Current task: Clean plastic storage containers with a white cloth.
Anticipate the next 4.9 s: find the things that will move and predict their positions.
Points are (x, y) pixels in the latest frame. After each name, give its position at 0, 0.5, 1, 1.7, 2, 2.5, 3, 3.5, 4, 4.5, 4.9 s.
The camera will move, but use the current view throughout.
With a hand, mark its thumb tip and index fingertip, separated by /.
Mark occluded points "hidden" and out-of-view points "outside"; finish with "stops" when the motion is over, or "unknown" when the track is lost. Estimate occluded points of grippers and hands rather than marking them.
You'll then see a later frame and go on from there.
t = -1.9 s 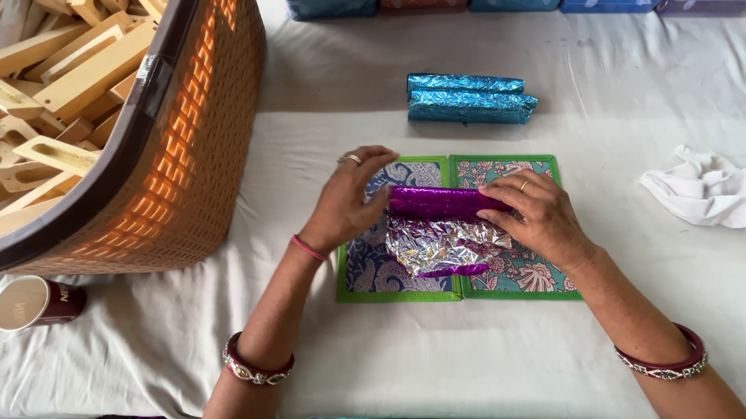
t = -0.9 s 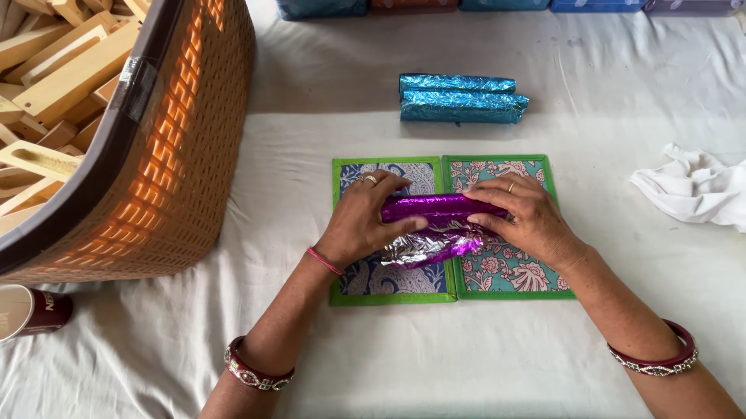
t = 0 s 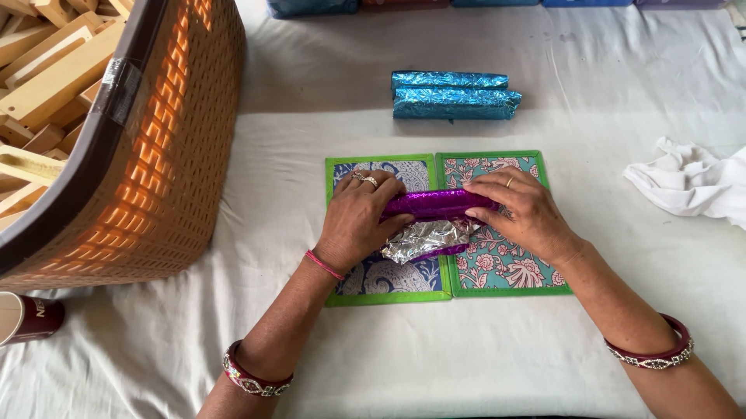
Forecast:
left hand: (411, 218)/(400, 190) (413, 218)/(399, 201) (415, 221)/(407, 194) (448, 290)/(444, 283) (400, 204)/(394, 186) (404, 224)/(390, 208) (402, 224)/(397, 199) (428, 244)/(420, 217) (439, 258)/(438, 233) (391, 203)/(383, 185) (398, 218)/(386, 202)
right hand: (470, 217)/(465, 188) (470, 217)/(465, 193) (468, 220)/(460, 190) (466, 221)/(459, 195) (468, 225)/(461, 200) (463, 222)/(454, 194) (458, 225)/(451, 196) (460, 218)/(453, 190) (460, 218)/(452, 192) (458, 225)/(454, 203) (456, 230)/(454, 202)

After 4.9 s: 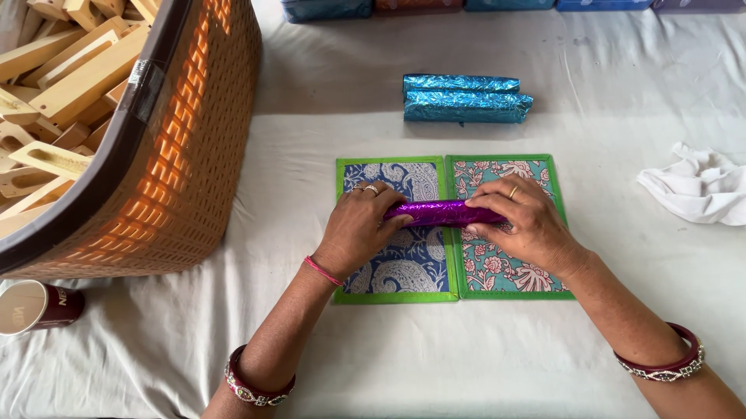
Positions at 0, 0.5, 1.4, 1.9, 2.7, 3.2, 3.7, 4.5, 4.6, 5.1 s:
purple foil roll: (446, 213) (446, 216) (440, 212) (450, 210) (463, 139) (465, 120) (468, 126) (465, 115) (467, 116) (483, 122)
left hand: (412, 219)/(400, 204) (410, 229)/(401, 204) (362, 201)/(370, 183) (403, 223)/(404, 195) (389, 203)/(382, 166) (391, 201)/(386, 174) (418, 190)/(410, 154) (439, 184)/(435, 154) (439, 185)/(436, 155) (395, 205)/(393, 178)
right hand: (470, 232)/(469, 205) (472, 233)/(465, 203) (468, 237)/(467, 207) (498, 210)/(496, 176) (493, 160)/(494, 132) (491, 136)/(494, 112) (540, 121)/(547, 115) (510, 132)/(528, 124) (516, 135)/(530, 123) (566, 249)/(570, 220)

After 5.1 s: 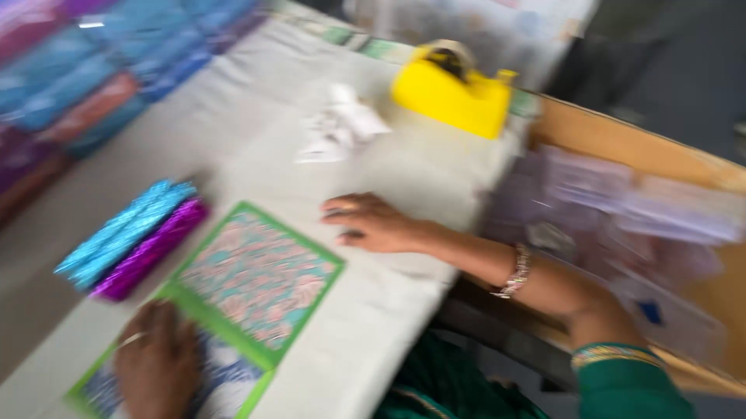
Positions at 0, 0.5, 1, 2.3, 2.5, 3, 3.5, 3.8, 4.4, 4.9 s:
clear plastic container with hinged lid: hidden (612, 222) (612, 222) (469, 254) (286, 266) (257, 291) (250, 295) (256, 292) (265, 289) (264, 283)
white cloth: (340, 128) (340, 128) (340, 128) (340, 128) (340, 128) (386, 136) (240, 272) (211, 298) (247, 255) (204, 308)
left hand: (185, 324)/(165, 305) (196, 307)/(180, 296) (232, 278)/(225, 272) (198, 271)/(194, 256) (212, 300)/(200, 260) (262, 360)/(168, 288) (261, 364)/(156, 292) (259, 361)/(141, 298) (261, 366)/(161, 298) (256, 361)/(158, 299)
right hand: (339, 244)/(325, 223) (512, 238)/(509, 224) (589, 233)/(602, 222) (497, 272)/(490, 220) (320, 302)/(293, 263) (372, 168)/(378, 133) (298, 274)/(247, 235) (248, 322)/(202, 295) (283, 251)/(266, 232) (256, 313)/(227, 299)

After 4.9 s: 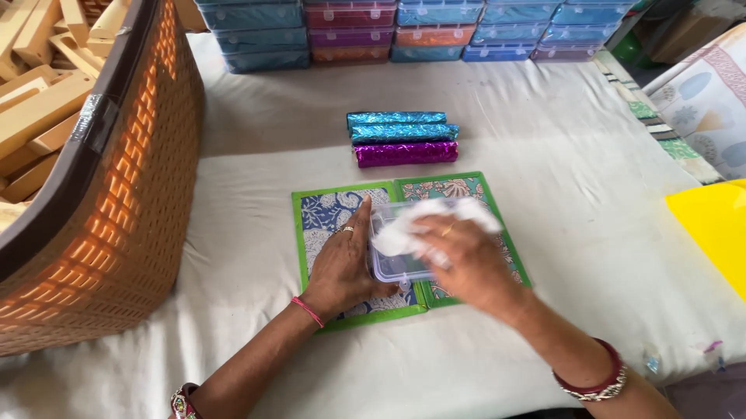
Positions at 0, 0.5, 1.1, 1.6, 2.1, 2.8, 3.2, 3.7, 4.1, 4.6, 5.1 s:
clear plastic container with hinged lid: (434, 239) (434, 234) (436, 236) (402, 238) stops
white cloth: (431, 228) (578, 210) (578, 210) (578, 210) (555, 220) (575, 224) (594, 221) (697, 281) (724, 203) (593, 263) (569, 254)
left hand: (395, 295)/(360, 196) (405, 292)/(358, 193) (397, 304)/(364, 189) (346, 200)/(371, 203) (325, 199)/(361, 195) (432, 248)/(422, 205) (561, 303)/(563, 262) (611, 216)/(600, 198) (594, 165)/(588, 166) (502, 296)/(514, 282) (512, 317)/(523, 286)
right hand: (424, 258)/(412, 232) (480, 270)/(464, 209) (477, 231)/(474, 197) (528, 218)/(541, 165) (557, 240)/(555, 204) (594, 235)/(607, 202) (611, 237)/(614, 220) (698, 230)/(713, 224) (710, 204)/(739, 186) (681, 280)/(676, 265) (605, 270)/(637, 244)

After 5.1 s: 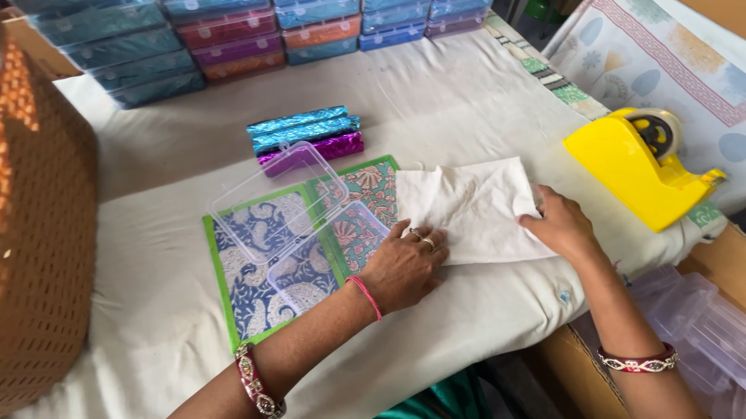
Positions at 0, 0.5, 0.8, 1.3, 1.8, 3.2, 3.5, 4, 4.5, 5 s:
clear plastic container with hinged lid: (305, 230) (305, 230) (305, 230) (305, 230) (305, 230) (295, 236) (304, 228) (247, 225) (217, 210) (215, 208)
white cloth: (472, 212) (431, 210) (422, 211) (439, 193) (429, 245) (280, 162) (221, 218) (262, 212) (266, 198) (231, 250)
left hand: (436, 283)/(442, 251) (441, 290)/(446, 258) (370, 289)/(375, 261) (279, 252)/(262, 220) (218, 241)/(181, 227) (210, 216)/(248, 185) (214, 217)/(258, 190) (189, 218)/(199, 176) (179, 215)/(202, 180) (162, 219)/(200, 178)
right hand: (520, 218)/(544, 188) (434, 191)/(425, 157) (472, 167)/(470, 160) (465, 199)/(464, 174) (474, 262)/(451, 234) (334, 174)/(307, 148) (272, 241)/(233, 217) (319, 225)/(291, 206) (321, 203)/(290, 196) (264, 274)/(226, 265)

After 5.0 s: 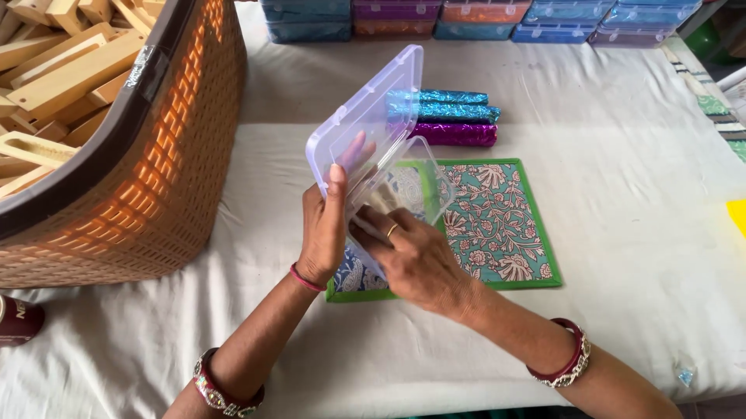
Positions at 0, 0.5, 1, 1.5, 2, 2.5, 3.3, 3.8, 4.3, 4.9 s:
clear plastic container with hinged lid: (380, 170) (403, 174) (376, 174) (383, 175) (396, 174) (374, 177) (386, 180) (396, 174) (406, 184) (368, 176)
white cloth: (375, 214) (432, 170) (409, 193) (373, 237) (434, 184) (413, 183) (425, 196) (381, 247) (443, 186) (432, 174)
left hand: (333, 165)/(360, 134) (364, 193)/(392, 174) (314, 158)/(366, 146) (360, 174)/(378, 168) (371, 177)/(391, 165) (348, 176)/(372, 170) (372, 193)/(393, 177) (369, 186)/(390, 172) (385, 189)/(401, 180) (340, 175)/(376, 172)
right hand: (380, 244)/(354, 223) (430, 176)/(422, 156) (413, 187)/(409, 155) (383, 258)/(358, 249) (429, 211)/(410, 192) (414, 197)/(394, 173) (432, 211)/(437, 198) (378, 264)/(363, 247) (435, 209)/(420, 196) (433, 197)/(428, 165)

